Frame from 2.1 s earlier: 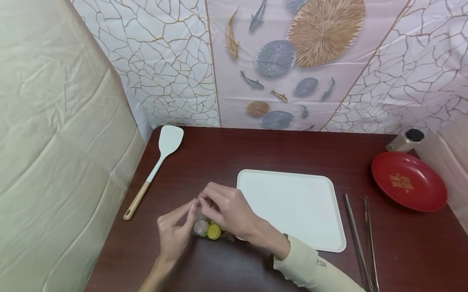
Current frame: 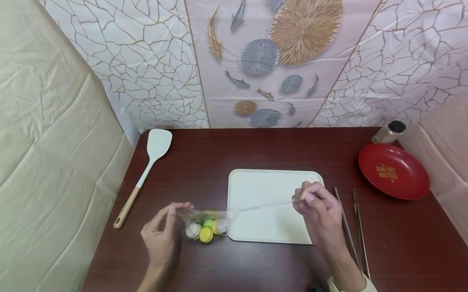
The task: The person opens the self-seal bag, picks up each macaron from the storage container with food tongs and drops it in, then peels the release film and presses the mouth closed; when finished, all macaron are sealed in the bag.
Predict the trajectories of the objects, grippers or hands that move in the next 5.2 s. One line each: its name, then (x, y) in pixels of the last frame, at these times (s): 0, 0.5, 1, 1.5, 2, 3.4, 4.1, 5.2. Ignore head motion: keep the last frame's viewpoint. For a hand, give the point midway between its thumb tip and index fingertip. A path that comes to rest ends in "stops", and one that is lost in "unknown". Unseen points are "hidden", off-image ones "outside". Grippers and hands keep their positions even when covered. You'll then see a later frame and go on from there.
clear self-seal bag of macarons: (205, 225) (207, 221) (209, 220) (209, 219) (205, 221) (204, 223) (202, 225) (200, 212)
thin clear release film strip: (266, 205) (329, 249) (345, 235) (331, 218) stops
left hand: (184, 204) (187, 203) (189, 203) (189, 205) (188, 206) (189, 196) (187, 193) (182, 192)
right hand: (308, 197) (343, 226) (351, 211) (322, 195) (234, 206) (228, 205) (215, 210) (227, 191)

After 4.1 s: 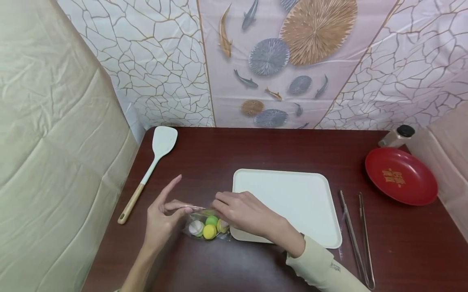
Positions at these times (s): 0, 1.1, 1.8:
clear self-seal bag of macarons: (208, 224) (206, 211) hidden
right hand: (221, 210) (233, 191) unknown

